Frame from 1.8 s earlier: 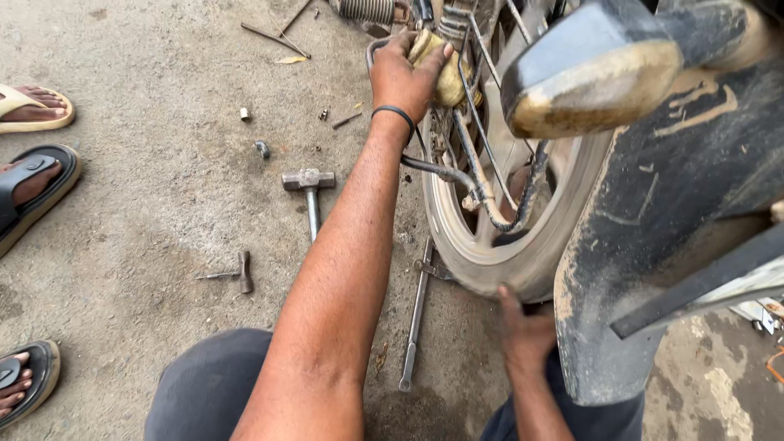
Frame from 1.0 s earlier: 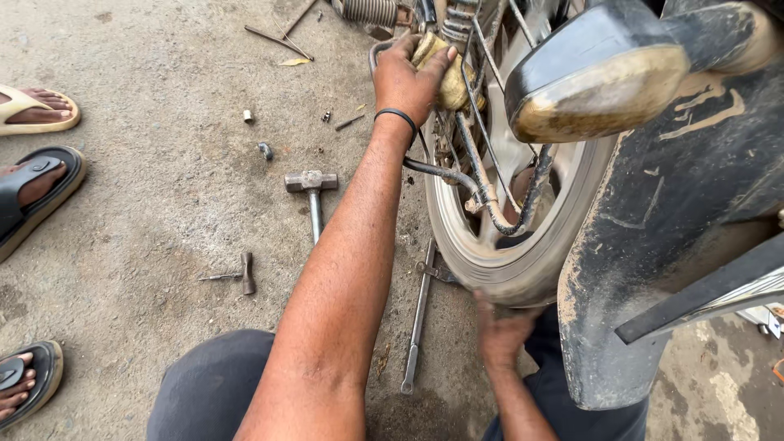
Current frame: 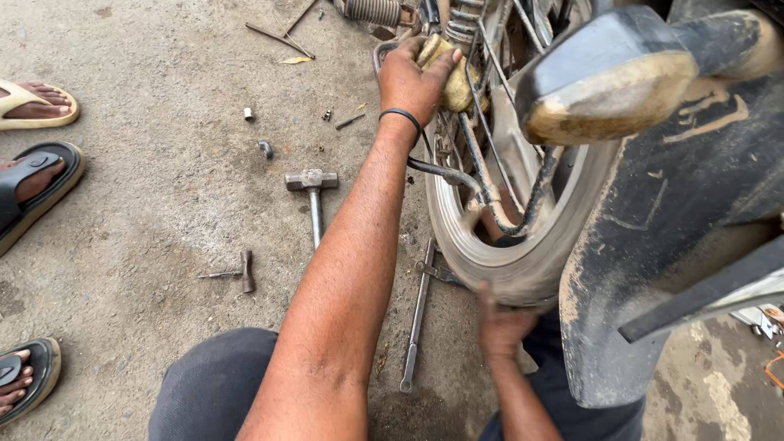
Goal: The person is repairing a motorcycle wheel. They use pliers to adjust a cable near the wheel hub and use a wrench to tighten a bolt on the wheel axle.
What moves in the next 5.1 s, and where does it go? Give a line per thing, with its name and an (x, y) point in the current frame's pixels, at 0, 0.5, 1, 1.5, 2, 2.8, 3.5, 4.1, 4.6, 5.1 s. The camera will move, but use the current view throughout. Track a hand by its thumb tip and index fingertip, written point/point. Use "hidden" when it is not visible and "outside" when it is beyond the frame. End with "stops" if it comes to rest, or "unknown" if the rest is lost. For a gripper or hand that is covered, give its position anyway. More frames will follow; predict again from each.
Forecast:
yellow plastic oil bottle: (448, 71) (448, 69) (448, 74) (446, 62) (443, 64) (446, 57) (341, 109) (410, 132) (397, 187) (351, 195)
motorcycle wheel with tire: (527, 132) (526, 134) (522, 134) (522, 132) (520, 133) (528, 119) (524, 119) (523, 123) (525, 107) (514, 105)
left hand: (453, 54)/(429, 41) (451, 51)/(429, 36) (460, 49)/(425, 39) (445, 34)/(417, 30) (449, 46)/(421, 33) (455, 39)/(422, 26) (321, 94)/(317, 109) (412, 123)/(380, 126) (409, 199)/(387, 177) (358, 206)/(339, 192)
right hand: (489, 285)/(554, 281) (505, 275)/(560, 274) (501, 282)/(559, 270) (502, 284)/(568, 273) (468, 289)/(500, 273) (485, 284)/(539, 270) (467, 284)/(497, 269) (471, 287)/(502, 271) (530, 296)/(557, 326) (576, 254)/(584, 234)

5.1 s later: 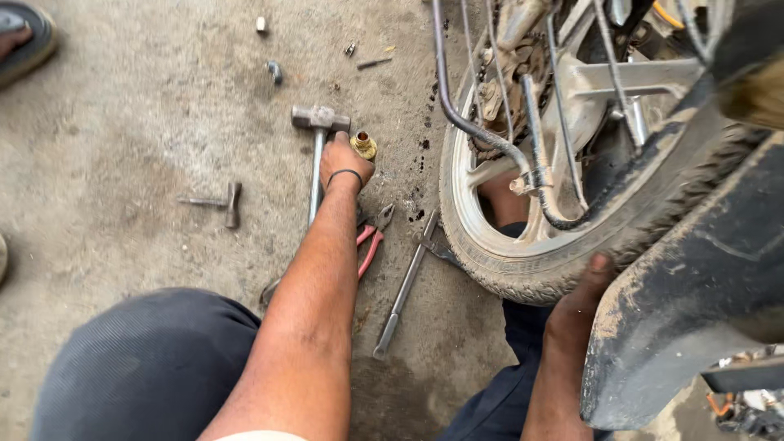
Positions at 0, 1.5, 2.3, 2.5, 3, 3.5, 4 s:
yellow plastic oil bottle: (363, 149) (279, 179) stops
motorcycle wheel with tire: (573, 86) (583, 88) (589, 82) (583, 92) (590, 85) (606, 102) (600, 98)
left hand: (365, 163)/(347, 143) (290, 200)/(267, 200) (437, 196)/(432, 191) (481, 196)/(474, 188) (485, 46)/(482, 68) (551, 7)/outside (555, 1)/(509, 7)
right hand: (599, 264)/(607, 244) (644, 276)/(613, 237) (470, 276)/(500, 253) (466, 276)/(499, 258) (474, 286)/(500, 266) (472, 297)/(496, 276) (602, 320)/(625, 307)

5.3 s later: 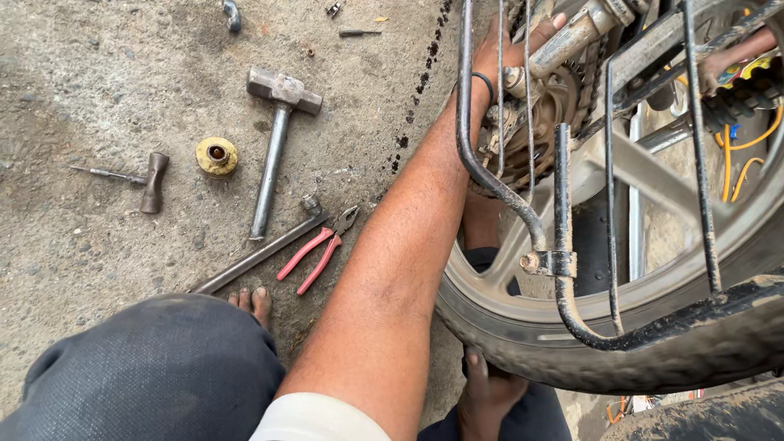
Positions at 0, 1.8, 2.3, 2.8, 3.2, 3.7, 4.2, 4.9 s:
yellow plastic oil bottle: (217, 157) (217, 157) (217, 157) (217, 157) (217, 157) (217, 157) (217, 157) (246, 147)
motorcycle wheel with tire: (594, 141) (582, 142) (583, 141) (547, 154) (565, 160) (595, 162) stops
red-handled pliers: (322, 245) (322, 245) (322, 245) (315, 245) (309, 245) (309, 241) (340, 256) (351, 272)
right hand: (469, 349)/(512, 332) (528, 364)/(594, 373) (512, 362)/(562, 347) (490, 340)/(537, 322) (477, 326)/(521, 303) (376, 331)/(387, 316) (371, 308)/(388, 292) (376, 305)/(385, 295)

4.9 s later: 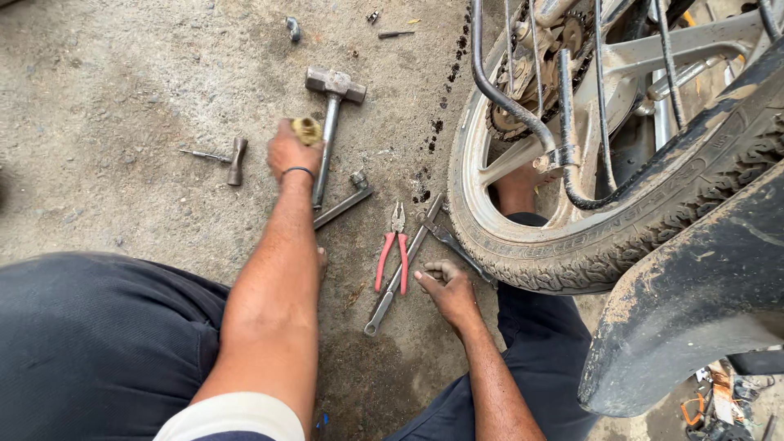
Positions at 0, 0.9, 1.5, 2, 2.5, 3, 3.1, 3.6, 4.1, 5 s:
yellow plastic oil bottle: (305, 132) (480, 71) (485, 57) (479, 58) (487, 63) (478, 64) (488, 66) (485, 63) (482, 65) (476, 89)
left hand: (324, 141)/(299, 121) (486, 101)/(464, 59) (485, 72)/(459, 44) (480, 67)/(451, 46) (486, 69)/(460, 49) (477, 70)/(451, 52) (485, 69)/(458, 47) (482, 66)/(456, 48) (479, 67)/(452, 52) (482, 83)/(460, 67)

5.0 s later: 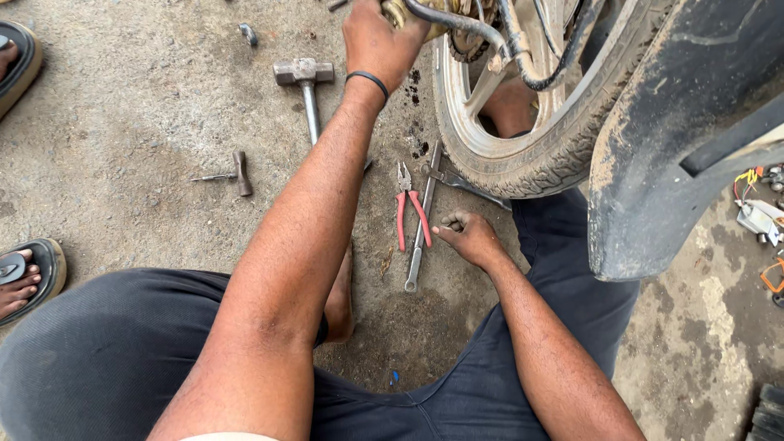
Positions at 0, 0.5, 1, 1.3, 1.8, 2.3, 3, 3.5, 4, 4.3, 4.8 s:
yellow plastic oil bottle: (419, 15) (427, 33) (434, 50) (427, 147) (363, 115) (280, 145) (289, 153) stops
red-handled pliers: (408, 202) (408, 202) (408, 202) (408, 202) (408, 202) (410, 212) (446, 143) (454, 108) (453, 103) (450, 95) (444, 88)
right hand: (434, 231)/(447, 223) (434, 231)/(446, 224) (434, 231)/(446, 225) (439, 229)/(449, 222) (433, 235)/(446, 223) (417, 232)/(432, 222) (445, 158)/(438, 160) (457, 156)/(458, 134) (459, 138)/(456, 123) (461, 138)/(458, 121) (466, 134)/(463, 116)

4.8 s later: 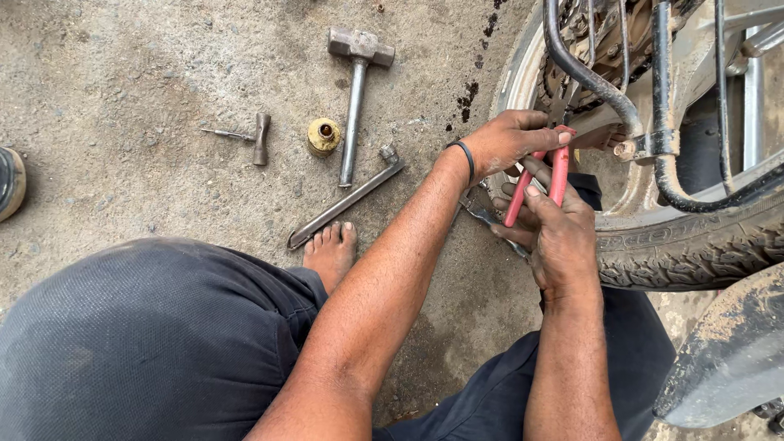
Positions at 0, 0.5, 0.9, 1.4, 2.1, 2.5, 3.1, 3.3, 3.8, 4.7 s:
motorcycle wheel with tire: (662, 39) (662, 39) (662, 39) (662, 39) (662, 39) (694, 17) (686, 24) (682, 24) (677, 27) (669, 36)
red-handled pliers: (549, 151) (543, 145) (543, 145) (542, 145) (523, 163) (410, 227) stops
left hand: (568, 139)/(550, 129) (573, 142)/(546, 144) (576, 143)/(542, 138) (574, 141)/(534, 138) (560, 132)/(526, 122) (556, 158)/(548, 128) (567, 151)/(545, 134) (626, 182)/(611, 170) (537, 139)/(526, 132) (395, 169)/(378, 157)
right hand: (531, 188)/(528, 164) (524, 192)/(513, 169) (520, 190)/(509, 177) (521, 190)/(506, 179) (489, 208)/(483, 202) (527, 267)/(535, 263) (550, 270)/(598, 257) (601, 276)/(655, 275) (648, 282)/(659, 260) (568, 262)/(606, 248)

